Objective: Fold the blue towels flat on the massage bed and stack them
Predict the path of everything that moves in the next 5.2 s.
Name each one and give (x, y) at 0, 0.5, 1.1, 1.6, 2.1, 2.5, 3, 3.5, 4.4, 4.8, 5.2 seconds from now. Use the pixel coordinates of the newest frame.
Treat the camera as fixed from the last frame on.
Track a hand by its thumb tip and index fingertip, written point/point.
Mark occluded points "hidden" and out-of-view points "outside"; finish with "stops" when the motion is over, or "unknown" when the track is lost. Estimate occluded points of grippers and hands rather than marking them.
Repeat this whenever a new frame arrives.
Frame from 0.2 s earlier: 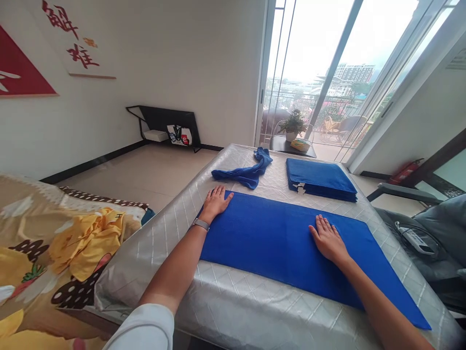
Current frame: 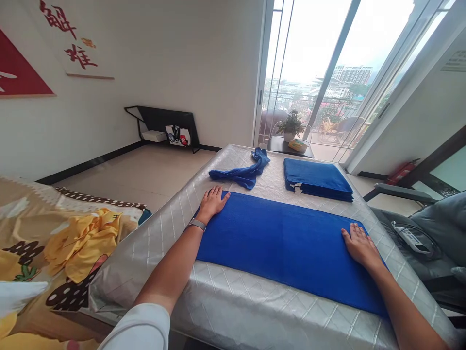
left hand: (228, 194)/(222, 187) (277, 221)/(273, 206) (242, 221)/(233, 206) (218, 212)/(207, 200) (218, 212)/(208, 201) unknown
right hand: (343, 230)/(351, 224) (347, 231)/(355, 226) (346, 231)/(355, 226) (349, 231)/(358, 226) (274, 232)/(281, 219) (332, 247)/(339, 234) (342, 251)/(347, 237) (284, 261)/(288, 239) (364, 274)/(369, 259) stops

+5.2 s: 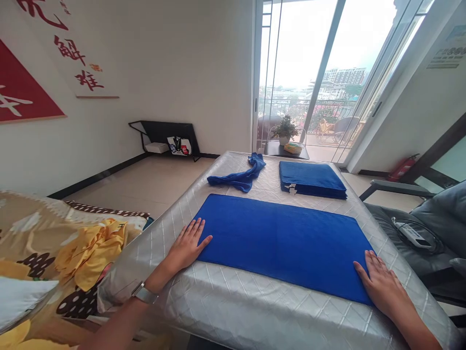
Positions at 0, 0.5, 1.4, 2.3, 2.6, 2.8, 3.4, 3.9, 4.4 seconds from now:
right hand: (359, 271)/(364, 255) (279, 240)/(284, 225) (346, 244)/(353, 234) (346, 244)/(352, 234) (347, 244)/(353, 234) (337, 235)/(341, 228) (281, 214)/(287, 206) (334, 220)/(343, 216) (335, 220)/(344, 216)

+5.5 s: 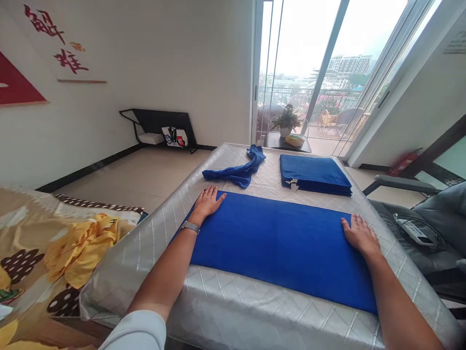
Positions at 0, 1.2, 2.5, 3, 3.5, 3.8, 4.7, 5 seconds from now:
left hand: (224, 195)/(216, 187) (220, 194)/(215, 187) (225, 200)/(217, 190) (222, 198)/(213, 189) (221, 198)/(213, 189) (221, 198)/(213, 189) (267, 216)/(263, 202) (284, 225)/(273, 209)
right hand: (344, 219)/(354, 215) (326, 217)/(333, 209) (342, 218)/(351, 213) (343, 218)/(350, 212) (273, 213)/(277, 202) (304, 216)/(308, 206) (339, 218)/(346, 212) (339, 218)/(346, 212)

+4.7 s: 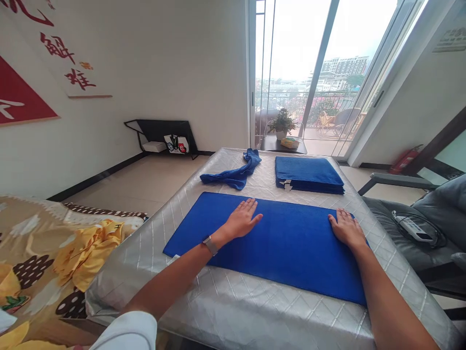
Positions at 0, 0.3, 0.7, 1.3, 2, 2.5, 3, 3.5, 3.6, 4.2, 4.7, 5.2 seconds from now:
left hand: (260, 215)/(257, 202) (276, 224)/(267, 209) (216, 207)/(207, 198) (213, 206)/(203, 198) (213, 206)/(204, 198) (212, 206)/(203, 198) (212, 206)/(203, 198) (213, 205)/(206, 195) (223, 209)/(218, 198) (239, 250)/(236, 227) (201, 239)/(191, 222) (201, 239)/(191, 222)
right hand: (331, 216)/(339, 210) (331, 216)/(339, 210) (332, 216)/(339, 210) (313, 215)/(317, 206) (318, 240)/(329, 227) (317, 243)/(325, 229) (271, 244)/(280, 228) unknown

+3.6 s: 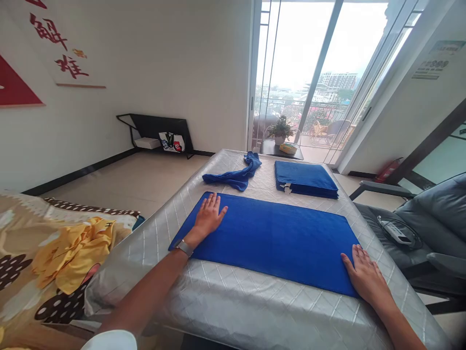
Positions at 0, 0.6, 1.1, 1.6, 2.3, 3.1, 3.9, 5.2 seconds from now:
left hand: (227, 209)/(221, 198) (244, 248)/(239, 227) (205, 237)/(194, 221) (205, 237)/(194, 221) (201, 234)/(193, 221) (230, 248)/(222, 227) (201, 238)/(188, 222) (265, 244)/(260, 224)
right hand: (344, 257)/(354, 247) (345, 258)/(353, 247) (347, 260)/(355, 249) (263, 255)/(271, 236) (351, 273)/(360, 258) (350, 274)/(358, 258) (296, 247)/(302, 231) (346, 256)/(355, 246)

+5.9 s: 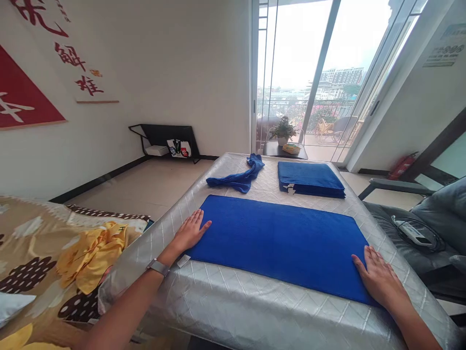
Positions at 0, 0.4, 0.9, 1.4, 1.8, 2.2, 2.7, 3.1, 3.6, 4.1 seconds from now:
left hand: (211, 223)/(205, 212) (210, 223)/(203, 212) (210, 223)/(203, 212) (210, 223)/(201, 212) (263, 225)/(256, 211) (251, 216)/(244, 204) (218, 203)/(211, 196) (219, 202)/(212, 196) (218, 202)/(213, 196) (238, 206)/(235, 199)
right hand: (355, 258)/(365, 248) (324, 245)/(331, 233) (278, 230)/(286, 218) (340, 234)/(352, 229) (340, 234)/(351, 228) (340, 235)/(351, 228) (341, 234)/(352, 229) (279, 216)/(283, 208) (320, 219)/(325, 212) (335, 220)/(344, 215)

